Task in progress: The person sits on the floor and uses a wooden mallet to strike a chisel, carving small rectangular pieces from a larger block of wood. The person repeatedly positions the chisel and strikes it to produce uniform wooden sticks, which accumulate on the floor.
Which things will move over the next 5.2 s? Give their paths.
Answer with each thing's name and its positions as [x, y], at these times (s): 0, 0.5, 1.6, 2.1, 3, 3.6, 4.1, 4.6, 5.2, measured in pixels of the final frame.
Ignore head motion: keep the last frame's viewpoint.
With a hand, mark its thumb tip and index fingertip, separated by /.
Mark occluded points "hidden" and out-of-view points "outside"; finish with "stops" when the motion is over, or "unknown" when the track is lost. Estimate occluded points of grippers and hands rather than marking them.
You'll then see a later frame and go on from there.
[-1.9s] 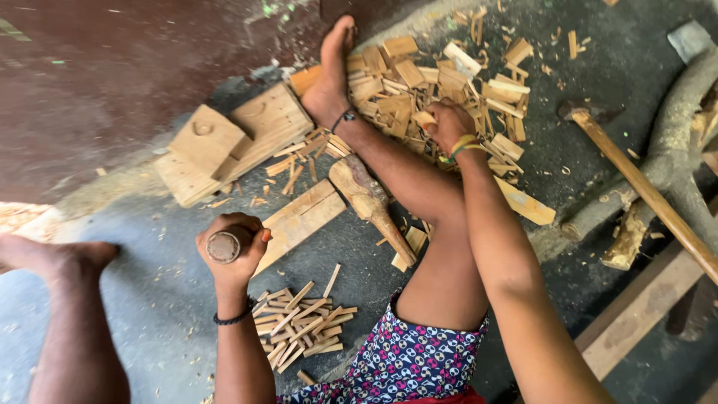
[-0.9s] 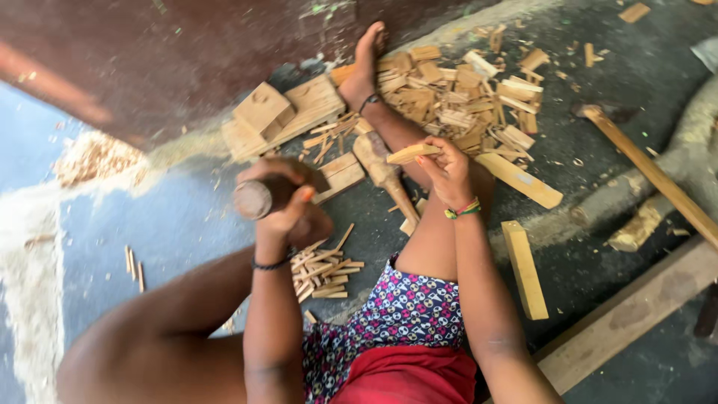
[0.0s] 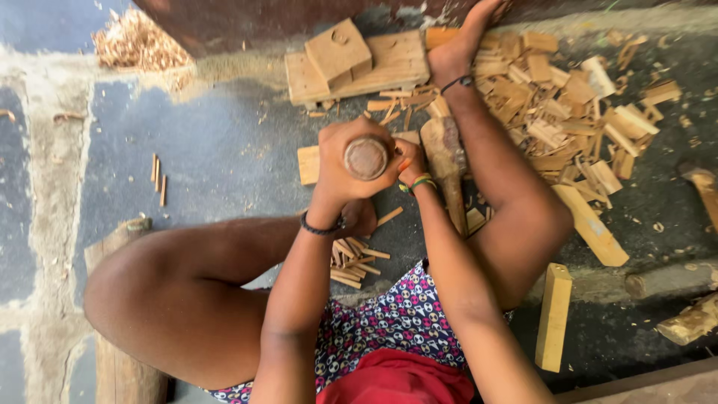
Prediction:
chisel with round wooden handle: [366, 158] [376, 172] [370, 151] [383, 145] [373, 118] [389, 98] [398, 105] [414, 119] [408, 120]
wooden mallet: [445, 157] [445, 157] [445, 157] [445, 157] [440, 157] [449, 142] [549, 150] [589, 137] [548, 99]
small flat wood piece: [404, 146] [388, 135] hidden hidden hidden hidden hidden hidden hidden
left hand: [405, 160]/[385, 147] [404, 179]/[387, 159] [395, 158]/[378, 139] [400, 157]/[384, 135] [401, 123]/[382, 118] [416, 108]/[405, 98] [422, 119]/[414, 101] [431, 132]/[424, 110] [424, 138]/[416, 118]
right hand: [392, 153]/[384, 144] [383, 141]/[384, 131] [378, 152]/[376, 144] [375, 162]/[377, 155] [428, 191]/[470, 168] [435, 193]/[460, 175] [490, 192]/[522, 183] [575, 122]/[601, 108] [523, 139]/[571, 112]

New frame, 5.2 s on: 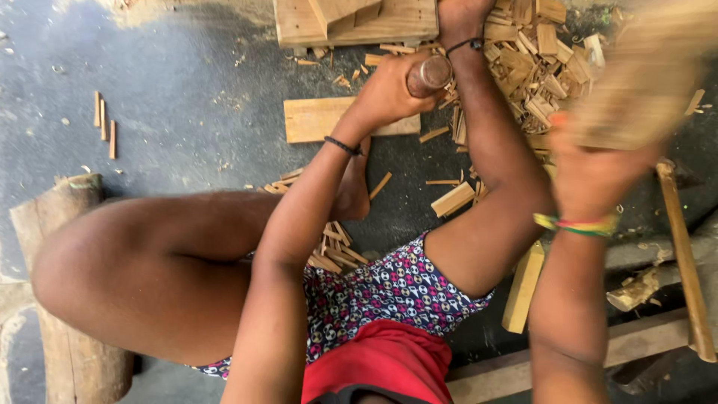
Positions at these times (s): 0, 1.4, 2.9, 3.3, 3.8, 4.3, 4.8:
chisel with round wooden handle: [424, 80] hidden hidden hidden [395, 76] [407, 87] [416, 95]
wooden mallet: [634, 88] [460, 82] [428, 107] [434, 97] [505, 85] [522, 95] [527, 95]
left hand: [440, 103]/[434, 78] [420, 109]/[420, 67] [412, 117]/[407, 91] [409, 116]/[403, 84] [423, 91]/[410, 76] [427, 103]/[416, 85] [435, 110]/[429, 87]
right hand: [557, 121]/[620, 99] [481, 127]/[499, 38] [456, 136]/[456, 54] [450, 132]/[478, 54] [479, 132]/[540, 73] [489, 145]/[546, 85] [494, 143]/[554, 89]

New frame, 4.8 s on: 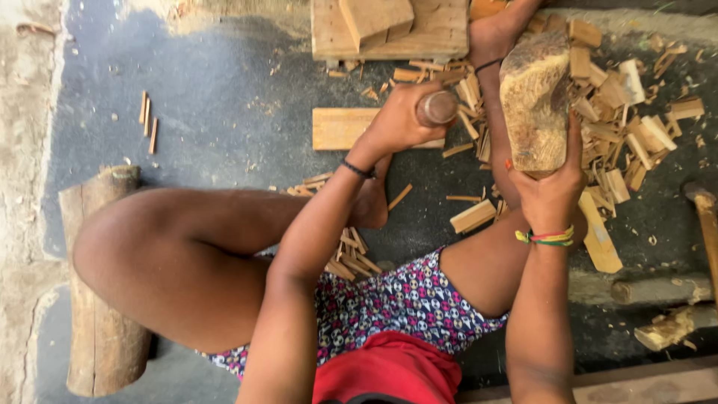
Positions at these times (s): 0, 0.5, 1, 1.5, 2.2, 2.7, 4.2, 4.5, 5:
chisel with round wooden handle: [433, 110] [411, 82] hidden hidden [417, 97] [421, 106] [430, 83] [419, 92] [421, 98]
wooden mallet: [536, 110] [586, 88] [465, 107] [444, 122] [569, 95] [553, 100] [648, 89] [496, 93] [455, 113]
left hand: [450, 125]/[446, 103] [437, 97]/[428, 83] [438, 113]/[435, 76] [424, 124]/[425, 94] [439, 112]/[427, 96] [441, 124]/[431, 107] [449, 103]/[441, 82] [443, 112]/[443, 84] [425, 117]/[426, 88]
right hand: [507, 160]/[566, 110] [518, 143]/[610, 94] [491, 135]/[533, 57] [493, 154]/[495, 82] [543, 156]/[613, 98] [529, 160]/[595, 106] [562, 137]/[652, 80] [513, 134]/[572, 69] [504, 139]/[512, 69]

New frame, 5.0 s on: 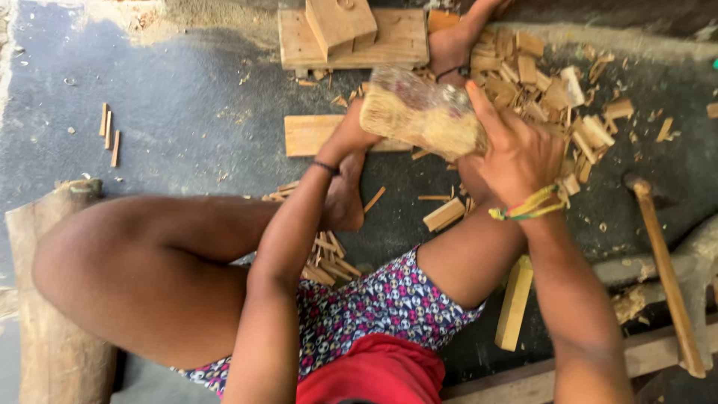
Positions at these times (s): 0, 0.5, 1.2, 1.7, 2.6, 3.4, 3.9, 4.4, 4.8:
chisel with round wooden handle: [396, 104] [398, 109] [408, 109] [407, 109] hidden [396, 101] [374, 104] [278, 71] [243, 70]
wooden mallet: [429, 117] [509, 92] [518, 99] [555, 96] [421, 122] [543, 180] [589, 209] [559, 229] [522, 256]
left hand: [400, 124]/[400, 97] [415, 126]/[409, 108] [421, 126]/[416, 107] [419, 126]/[417, 103] [400, 129]/[399, 92] [422, 117]/[407, 98] [413, 93]/[392, 81] [317, 62]/[297, 60] [279, 52]/[261, 53]
right hand: [475, 140]/[478, 74] [496, 146]/[556, 88] [497, 147]/[560, 92] [518, 147]/[608, 90] [477, 149]/[486, 76] [504, 207]/[529, 189] [550, 220]/[556, 220] [534, 253]/[567, 250] [422, 166]/[449, 138]

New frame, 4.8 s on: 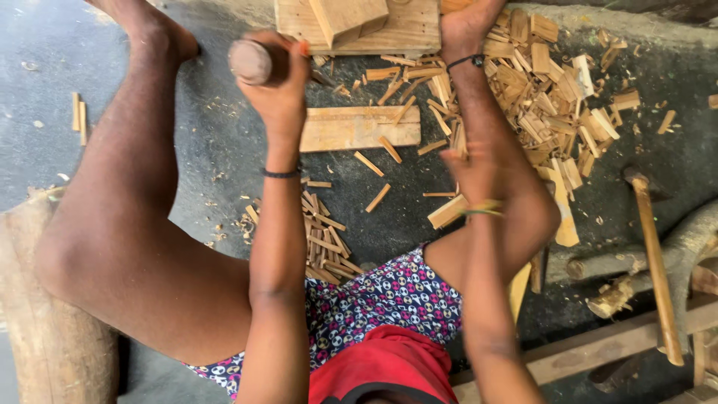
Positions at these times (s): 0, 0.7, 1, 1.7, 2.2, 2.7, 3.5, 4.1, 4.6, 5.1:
chisel with round wooden handle: [261, 63] [299, 70] [308, 74] [304, 69] [306, 71] [305, 69] [300, 60] [318, 87] [328, 97] [319, 93]
thin wooden stick: [389, 149] [380, 145] [369, 159] hidden hidden hidden hidden hidden hidden hidden
thin wooden stick: [378, 198] [378, 198] [378, 198] [347, 204] hidden hidden hidden hidden hidden hidden
thin wooden stick: hidden hidden hidden hidden hidden hidden [421, 73] [451, 89] [389, 167] hidden
left hand: [304, 44]/[282, 44] [335, 53]/[320, 56] [342, 60]/[326, 62] [337, 60]/[321, 64] [336, 61]/[321, 61] [335, 53]/[320, 53] [341, 49]/[325, 45] [359, 74]/[340, 70] [368, 86]/[349, 80] [363, 86]/[346, 78]
right hand: [436, 164]/[464, 136] [371, 168]/[385, 141] [366, 173]/[370, 151] [347, 208]/[349, 199] [401, 120]/[413, 129] [360, 208]/[361, 192] [424, 81]/[427, 69] [445, 96]/[448, 92] [387, 164]/[386, 167] [486, 136]/[487, 129]

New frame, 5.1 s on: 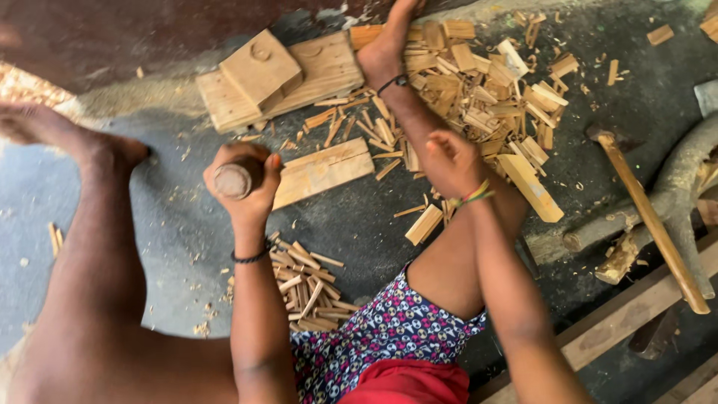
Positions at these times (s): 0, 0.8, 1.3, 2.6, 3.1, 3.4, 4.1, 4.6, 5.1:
chisel with round wooden handle: [239, 177] [286, 148] [298, 148] [267, 333] [289, 252] [291, 231] [329, 175] [344, 159] [297, 110]
wooden mallet: [516, 263] [516, 263] [516, 263] [516, 263] [516, 263] [516, 263] [519, 246] [521, 236] hidden
small rectangular wood block: [463, 57] [463, 57] [459, 65] [404, 145] [342, 177] hidden hidden hidden [314, 169]
left hand: [278, 156]/[259, 156] [321, 144]/[306, 142] [333, 145]/[317, 140] [342, 315]/[312, 294] [361, 228]/[331, 218] [354, 209]/[326, 202] [366, 172]/[350, 168] [370, 160]/[353, 155] [328, 109]/[315, 112]
right hand: [431, 147]/[431, 139] [470, 34]/[467, 32] [457, 71]/[460, 55] [412, 137]/[410, 125] [338, 160]/[330, 152] [330, 171]/[326, 167] [479, 166]/[486, 154] [507, 229]/[516, 216] [491, 221]/[500, 212]

